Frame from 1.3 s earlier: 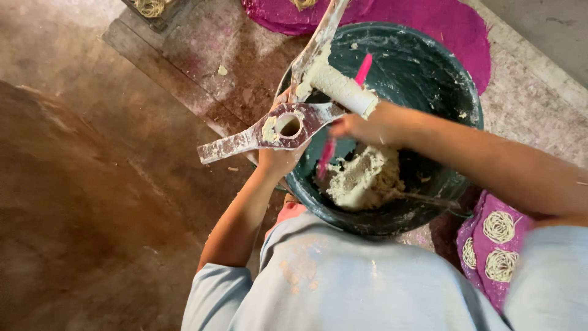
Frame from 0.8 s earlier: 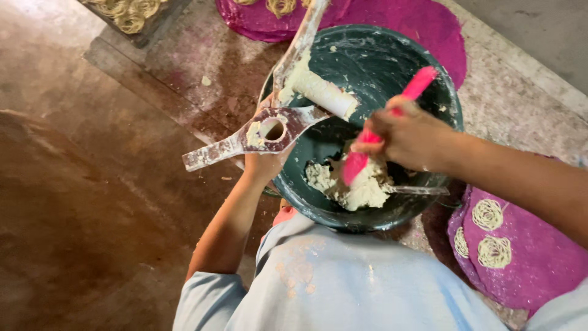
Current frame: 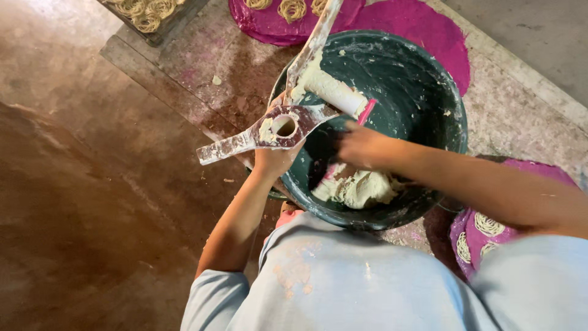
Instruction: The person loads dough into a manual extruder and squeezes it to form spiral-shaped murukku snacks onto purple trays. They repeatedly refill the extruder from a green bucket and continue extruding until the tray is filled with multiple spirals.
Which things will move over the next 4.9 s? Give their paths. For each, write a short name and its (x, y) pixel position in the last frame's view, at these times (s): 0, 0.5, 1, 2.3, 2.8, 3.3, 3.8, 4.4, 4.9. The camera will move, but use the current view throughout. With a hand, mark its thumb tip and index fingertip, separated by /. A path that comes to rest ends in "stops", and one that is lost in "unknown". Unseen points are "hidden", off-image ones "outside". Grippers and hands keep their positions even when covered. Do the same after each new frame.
wooden hand-press dough extruder: (288, 116) (290, 117) (291, 118) (305, 105) (339, 146) (326, 85) (331, 82) (331, 119) (313, 94)
pink spatula: (353, 136) (387, 164) (402, 131) stops
dough-covered metal knife: hidden hidden (400, 193) (399, 188) (376, 173) (350, 156) (367, 157) (367, 163) (373, 138)
left hand: (306, 131)/(290, 98) (306, 132)/(292, 101) (309, 132)/(295, 97) (318, 120)/(307, 77) (346, 178)/(349, 141) (334, 106)/(324, 66) (335, 103)/(330, 51) (325, 154)/(333, 126) (321, 121)/(315, 69)
right hand: (351, 166)/(346, 165) (370, 178)/(356, 170) (423, 198)/(415, 188) (436, 209)/(427, 191) (364, 181)/(359, 169) (360, 183)/(361, 150) (383, 176)/(383, 152) (418, 182)/(413, 168) (418, 172)/(408, 152)

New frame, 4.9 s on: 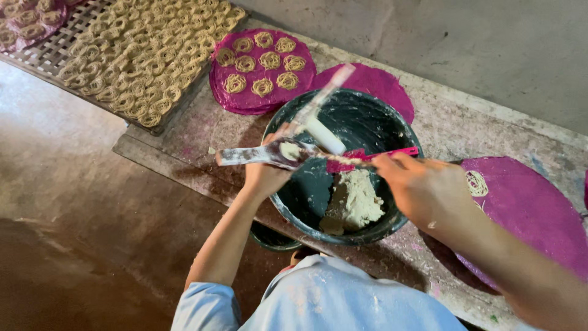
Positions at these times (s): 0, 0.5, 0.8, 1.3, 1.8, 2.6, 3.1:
wooden hand-press dough extruder: (294, 143) (256, 117) (241, 130) (302, 141) (515, 248) (552, 277) outside
dough-covered metal knife: (345, 160) (318, 165) (316, 165) (374, 190) (392, 191) stops
left hand: (305, 162)/(292, 125) (272, 139)/(234, 103) (258, 146)/(236, 122) (306, 180)/(305, 162) (446, 276)/(463, 244) (538, 286)/(553, 268) (490, 158)/(487, 160)
right hand: (388, 179)/(376, 165) (344, 184)/(336, 168) (340, 177)/(333, 165) (391, 190)/(389, 190) outside/(580, 196) outside/(547, 287) outside

